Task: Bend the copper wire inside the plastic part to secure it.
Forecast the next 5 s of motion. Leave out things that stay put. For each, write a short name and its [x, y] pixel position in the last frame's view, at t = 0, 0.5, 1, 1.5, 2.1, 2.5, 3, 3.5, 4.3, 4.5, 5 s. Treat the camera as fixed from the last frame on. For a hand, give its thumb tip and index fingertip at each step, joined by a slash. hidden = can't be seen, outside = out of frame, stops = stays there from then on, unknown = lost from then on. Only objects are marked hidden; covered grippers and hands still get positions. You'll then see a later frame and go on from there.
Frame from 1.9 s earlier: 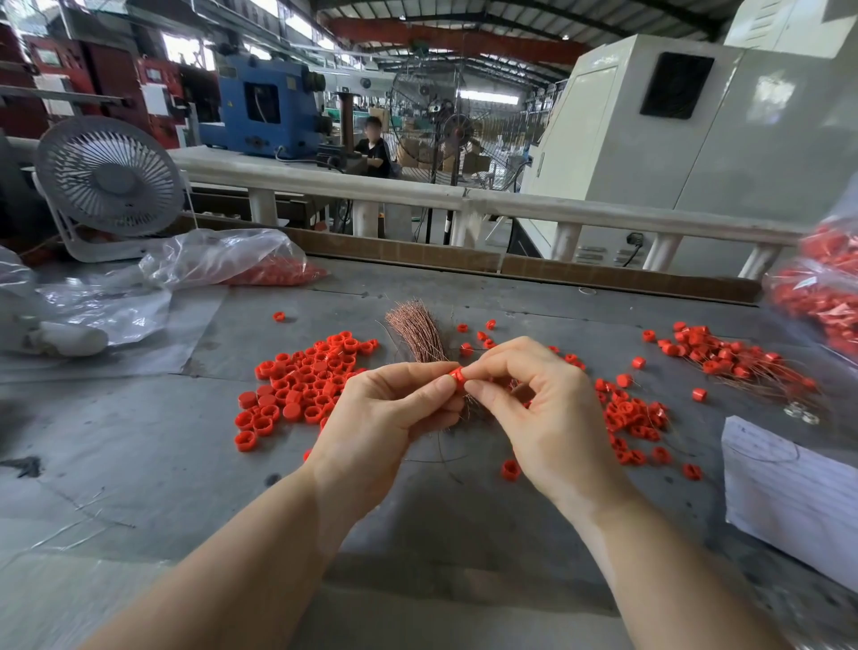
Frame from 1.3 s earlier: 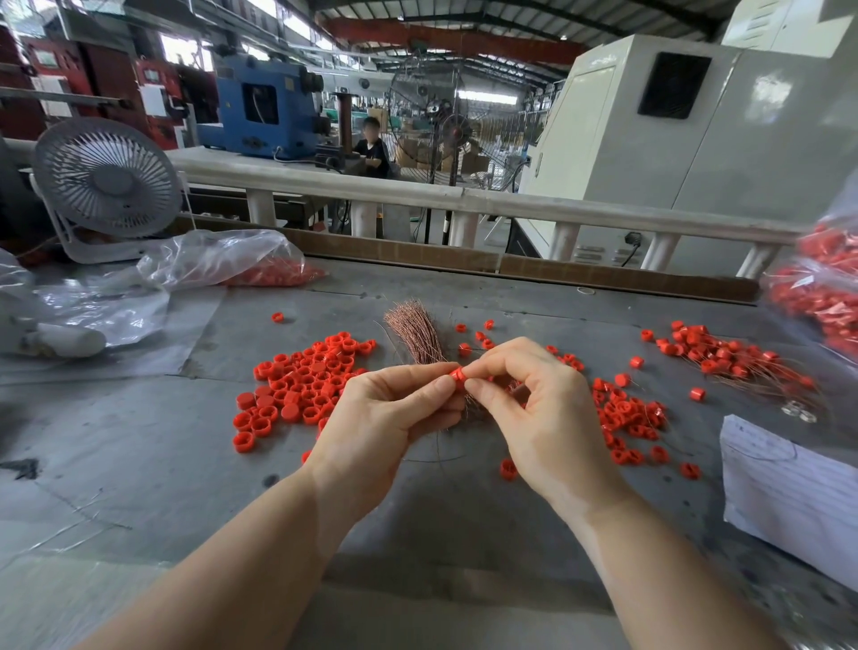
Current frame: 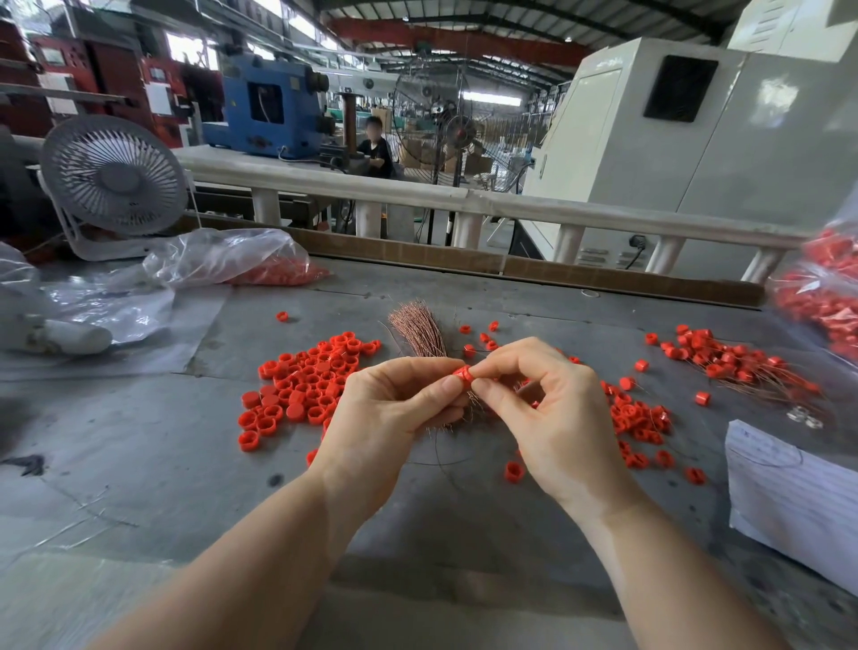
right hand: [469, 378]/[466, 376] [466, 377]/[463, 373] [465, 381]/[464, 374] [469, 385]/[463, 379] [465, 384]/[461, 380] [461, 389]/[454, 385] [460, 383]/[453, 380] [461, 388]/[454, 385] [458, 379]/[464, 379] [458, 386]/[466, 378] [478, 395]/[470, 370]

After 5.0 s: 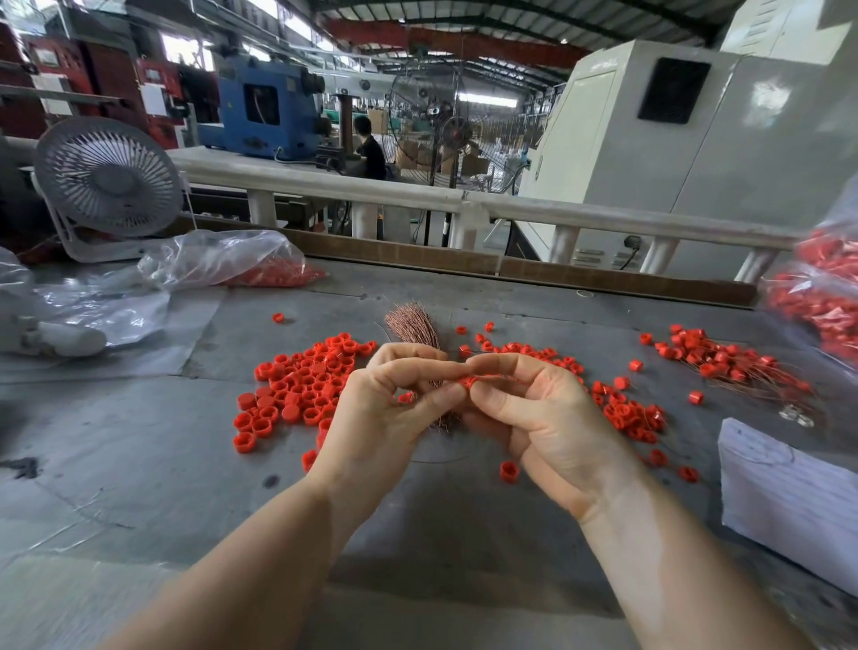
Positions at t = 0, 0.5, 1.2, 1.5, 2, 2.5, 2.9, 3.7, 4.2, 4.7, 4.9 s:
thin copper wire: hidden hidden hidden hidden hidden [444, 456] hidden hidden [465, 449] [489, 425] [482, 422]
left hand: [470, 393]/[476, 372] [474, 390]/[486, 361] [479, 396]/[491, 374] [475, 381]/[495, 369] [466, 386]/[492, 369] [465, 394]/[485, 384] [468, 387]/[481, 375] [471, 392]/[489, 373] [470, 389]/[484, 382] [450, 373]/[476, 368] [453, 375]/[478, 372]
right hand: [473, 393]/[465, 369] [473, 395]/[472, 368] [478, 398]/[478, 369] [482, 395]/[482, 368] [480, 388]/[479, 355] [465, 397]/[484, 365] [448, 397]/[483, 379] [453, 399]/[487, 383] [450, 400]/[486, 386] [457, 387]/[465, 376] [450, 389]/[463, 376]

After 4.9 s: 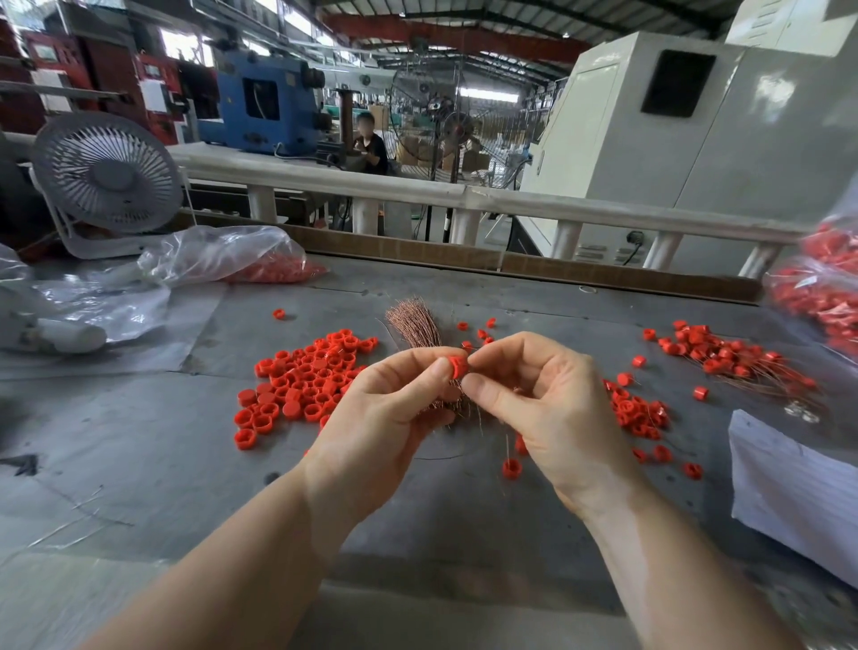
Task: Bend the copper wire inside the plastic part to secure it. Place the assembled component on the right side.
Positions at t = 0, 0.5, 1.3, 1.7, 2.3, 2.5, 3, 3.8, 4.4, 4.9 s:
small red plastic part: [457, 367] [465, 367] [462, 365] [465, 362] [473, 367] [473, 367] [475, 369] [465, 365] [460, 375] [447, 370]
thin copper wire: [483, 417] [482, 436] [482, 469] [493, 470] [550, 466] [554, 461] [558, 456] [548, 470] [543, 458] [465, 382]
left hand: [453, 369]/[479, 366] [473, 368]/[477, 359] [458, 379]/[473, 369] [460, 372]/[481, 365] [472, 379]/[490, 367] [472, 378]/[489, 368] [475, 380]/[491, 371] [467, 379]/[485, 367] [455, 382]/[469, 381] [444, 366]/[455, 370]
right hand: [450, 383]/[463, 371] [453, 383]/[455, 363] [457, 380]/[454, 376] [460, 369]/[456, 373] [480, 371]/[460, 390] [478, 369]/[461, 389] [481, 366]/[465, 387] [461, 361]/[468, 391] [442, 384]/[452, 388] [441, 394]/[453, 377]

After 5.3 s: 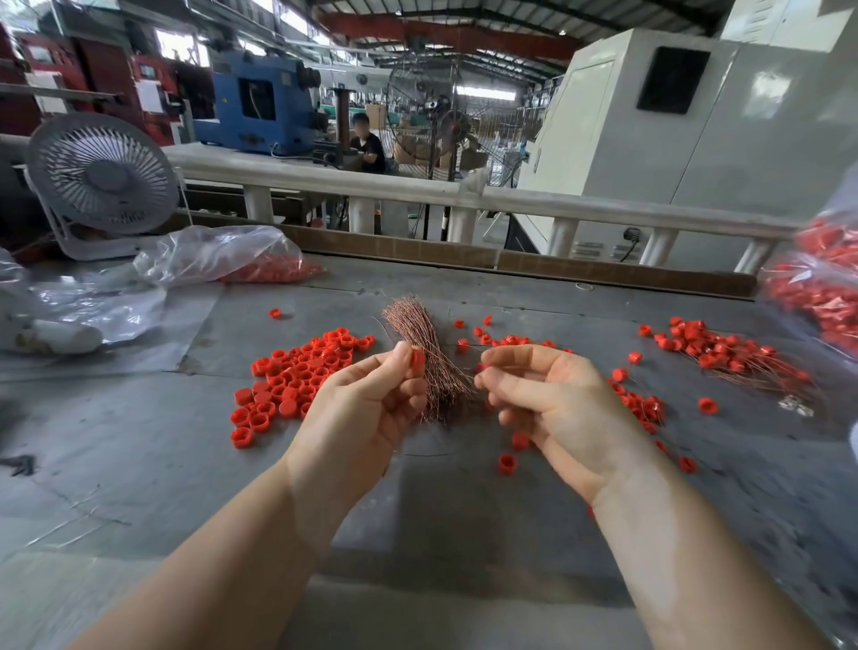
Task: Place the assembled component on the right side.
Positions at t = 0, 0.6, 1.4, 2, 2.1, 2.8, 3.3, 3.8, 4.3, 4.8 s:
small red plastic part: [417, 360] [416, 367] [413, 366] [427, 369] [432, 370] [438, 375] [451, 376] [448, 374] [452, 361] [455, 364]
thin copper wire: [476, 379] [563, 347] [590, 345] [523, 350] [491, 355] [452, 380] [461, 390] [473, 412] [464, 416] [464, 419]
left hand: [413, 346]/[424, 355] [414, 353]/[422, 366] [412, 354]/[422, 363] [424, 359]/[436, 369] [429, 359]/[442, 370] [432, 361]/[452, 374] [452, 368]/[470, 378] [443, 367]/[456, 372] [446, 368]/[462, 354] [457, 371]/[462, 356]
right hand: [476, 380]/[479, 362] [549, 344]/[560, 333] [595, 347]/[584, 320] [527, 350]/[527, 344] [500, 364]/[496, 356] [448, 382]/[441, 381] [455, 370]/[444, 372] [445, 377]/[434, 382] [440, 372]/[444, 369] [442, 375]/[448, 379]

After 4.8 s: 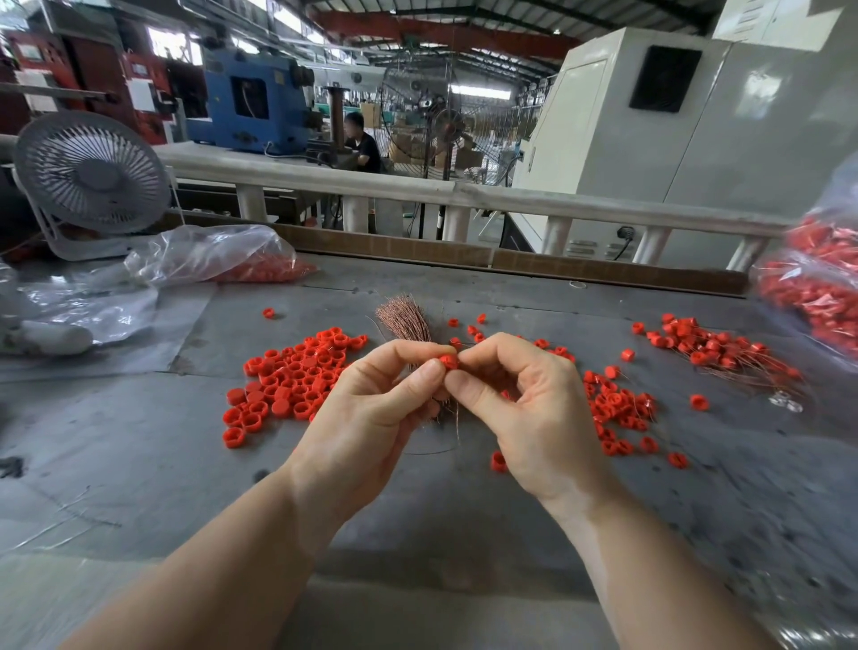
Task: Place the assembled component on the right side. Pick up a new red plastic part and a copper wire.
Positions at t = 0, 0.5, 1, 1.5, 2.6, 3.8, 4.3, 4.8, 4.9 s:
thin copper wire: [457, 418] [452, 419] [431, 389] [443, 373] [460, 397] [467, 391] [480, 344] [485, 328] [487, 325]
left hand: [450, 370]/[455, 355] [452, 371]/[456, 360] [425, 359]/[434, 360] [423, 362]/[437, 370] [448, 374]/[469, 371] [444, 365]/[462, 367] [442, 366]/[464, 377] [449, 365]/[465, 384] [449, 368]/[465, 386]
right hand: [435, 374]/[441, 378] [437, 372]/[441, 383] [441, 368]/[448, 374] [444, 365]/[446, 386] [454, 356]/[451, 377] [455, 368]/[445, 344] [451, 361]/[447, 352] [445, 367]/[444, 360] [446, 369]/[442, 363]

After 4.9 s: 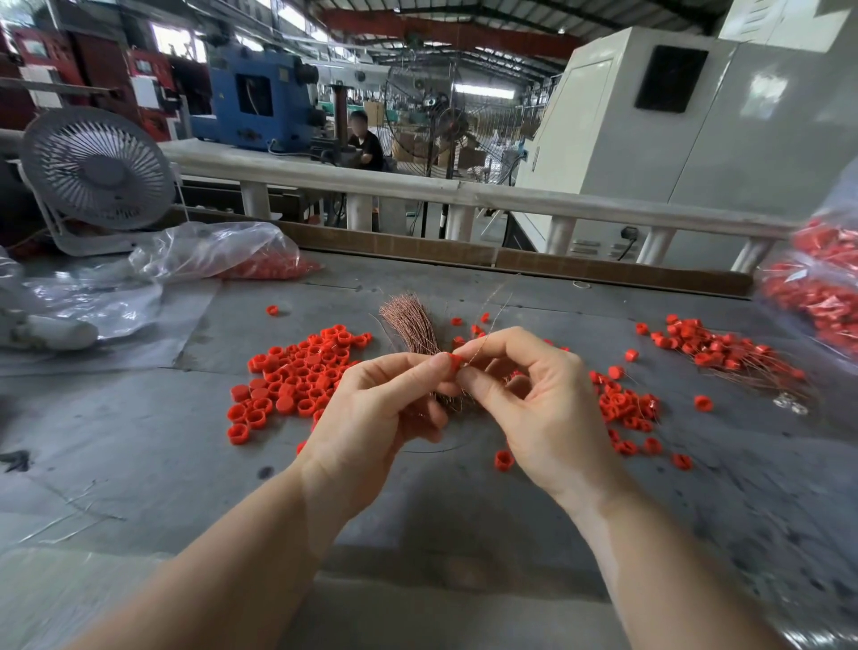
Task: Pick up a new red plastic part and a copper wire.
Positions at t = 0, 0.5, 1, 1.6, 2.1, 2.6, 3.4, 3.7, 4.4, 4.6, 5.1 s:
small red plastic part: [454, 363] [448, 370] [447, 359] [454, 367] [458, 375] [477, 365] [472, 382] stops
thin copper wire: [492, 323] [487, 319] [505, 322] [465, 399] [494, 455] [527, 402] [512, 414] [515, 415] [555, 417] [507, 422] hidden
left hand: [454, 365]/[469, 384] [446, 373]/[453, 391] [449, 365]/[477, 368] [457, 377]/[463, 362] [471, 389]/[470, 379] [471, 386]/[479, 366] [479, 393]/[485, 377] [477, 396]/[485, 370] [479, 405]/[486, 373] [478, 400]/[486, 368] [478, 391]/[486, 377]
right hand: [451, 367]/[447, 361] [446, 376]/[439, 368] [450, 371]/[446, 360] [463, 352]/[460, 360] [453, 370]/[443, 370] [481, 348]/[462, 370] [469, 358]/[448, 390] [465, 368]/[442, 386] [454, 367]/[445, 396] [457, 362]/[424, 379] [483, 332]/[459, 404]

